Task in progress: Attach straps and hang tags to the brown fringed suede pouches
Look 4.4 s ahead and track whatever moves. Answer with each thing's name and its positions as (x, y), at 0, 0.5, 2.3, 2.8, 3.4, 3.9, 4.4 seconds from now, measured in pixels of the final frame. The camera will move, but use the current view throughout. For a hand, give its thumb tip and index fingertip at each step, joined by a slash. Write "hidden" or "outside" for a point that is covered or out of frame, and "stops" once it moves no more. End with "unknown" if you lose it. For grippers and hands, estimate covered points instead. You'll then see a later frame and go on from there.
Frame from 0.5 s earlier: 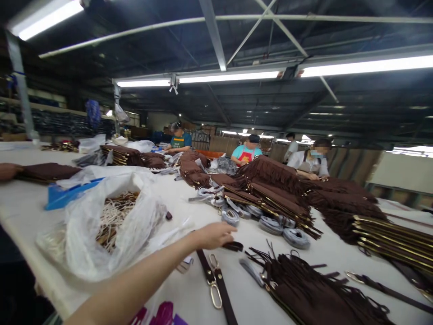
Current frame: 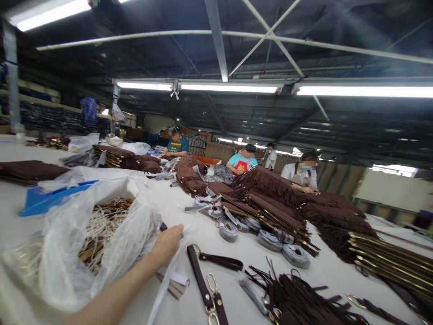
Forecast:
brown fringed suede pouch: (308, 305) (308, 305) (308, 305) (308, 305) outside outside outside
bundle of clear plastic loop fasteners: (173, 264) (190, 257) (175, 240) stops
left hand: (180, 235)/(182, 236) (191, 246)/(192, 250) outside outside (304, 317)/outside (310, 296)/(310, 306) outside

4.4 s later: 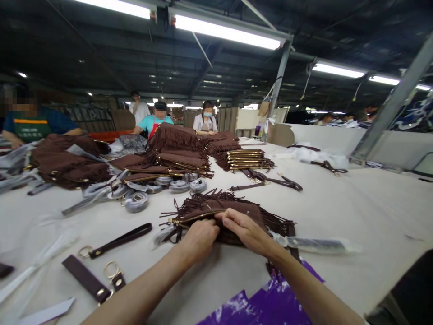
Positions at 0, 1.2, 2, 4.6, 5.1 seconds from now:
brown fringed suede pouch: (227, 219) (228, 202) (231, 196) (236, 197) (233, 199)
left hand: (209, 238)/(217, 238) (235, 213)/(245, 211) (247, 208)/(250, 200) unknown
right hand: (223, 218)/(225, 227) (245, 200)/(249, 208) (251, 196)/(253, 203) (259, 212)/(257, 216) (251, 209)/(248, 212)

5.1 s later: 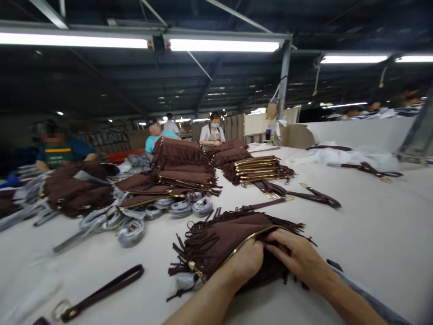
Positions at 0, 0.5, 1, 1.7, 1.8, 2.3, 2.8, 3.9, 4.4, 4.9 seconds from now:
brown fringed suede pouch: (237, 242) (236, 246) (232, 254) (253, 260) (246, 255) stops
coiled strap in plastic wrap: (202, 207) (188, 221) (170, 239) (211, 224) (221, 236) (222, 244) (225, 242) (236, 257) (225, 246) (226, 246)
thin plastic loop fastener: hidden (257, 241) (259, 242) (264, 230) (265, 232) (260, 235) (259, 232) (266, 235) stops
left hand: (260, 239)/(271, 233) (218, 213)/(223, 216) (180, 215)/(175, 228) (233, 201)/(235, 209) (245, 213)/(250, 220) (248, 231)/(250, 212) (253, 231)/(261, 241) (265, 233)/(256, 236) (268, 232)/(263, 239) (268, 233)/(264, 240)
right hand: (268, 246)/(264, 249) (261, 249)/(263, 258) (260, 250)/(259, 257) (264, 241)/(265, 247) (264, 240)/(265, 247) (263, 243)/(266, 248) (259, 237)/(262, 244) (282, 237)/(276, 234) (274, 227)/(270, 231) (271, 228)/(270, 232)

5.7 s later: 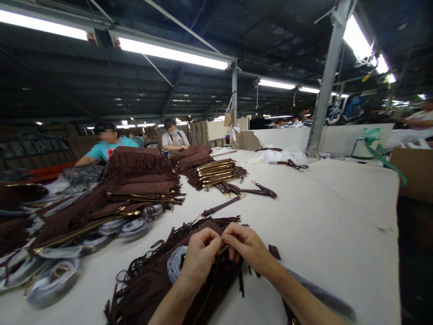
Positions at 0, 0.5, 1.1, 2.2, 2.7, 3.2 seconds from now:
brown fringed suede pouch: (169, 280) (169, 280) (190, 292) (198, 272) (204, 280) (191, 281)
coiled strap in plastic wrap: (181, 265) (181, 265) (190, 277) (204, 302) hidden hidden
left hand: (222, 238)/(219, 246) (220, 242)/(218, 250) (175, 261)/(183, 257) (169, 255)/(170, 265) (179, 272)/(181, 282) outside
right hand: (222, 235)/(225, 244) (220, 238)/(226, 250) (231, 227)/(225, 231) (222, 296)/(217, 278) (208, 289)/(196, 287) (204, 299)/(199, 308)

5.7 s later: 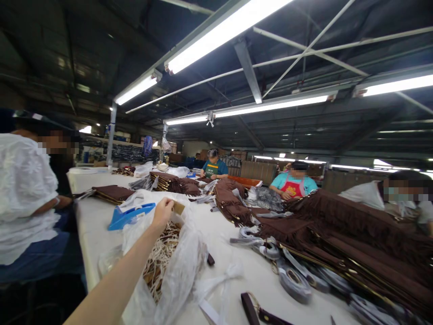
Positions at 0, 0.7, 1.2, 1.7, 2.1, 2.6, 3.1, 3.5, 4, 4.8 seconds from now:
left hand: (177, 200)/(176, 206) outside unknown

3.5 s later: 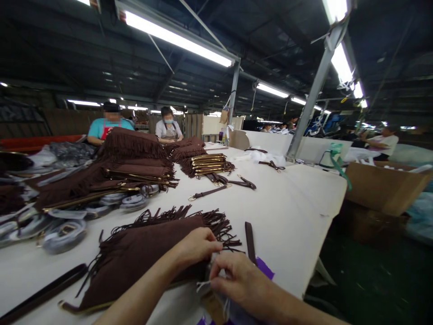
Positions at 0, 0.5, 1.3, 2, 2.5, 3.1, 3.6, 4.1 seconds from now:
brown paper hang tag with string: (215, 307) (300, 316) outside outside outside outside outside outside
wrist strap in plastic sleeve: (237, 284) (230, 309) stops
left hand: (219, 248)/(219, 248) (204, 270)/(207, 270) (199, 280)/(206, 282) (205, 281)/(202, 283) (204, 282)/(201, 282) (204, 283)/(201, 281) (199, 270)/(210, 278) (200, 271)/(206, 282)
right hand: (220, 284)/(214, 288) (288, 291)/(286, 294) (226, 309)/(218, 310) (224, 266)/(223, 272) (222, 265)/(222, 273) (221, 267)/(219, 274) (215, 272)/(213, 279) (214, 274)/(211, 281)

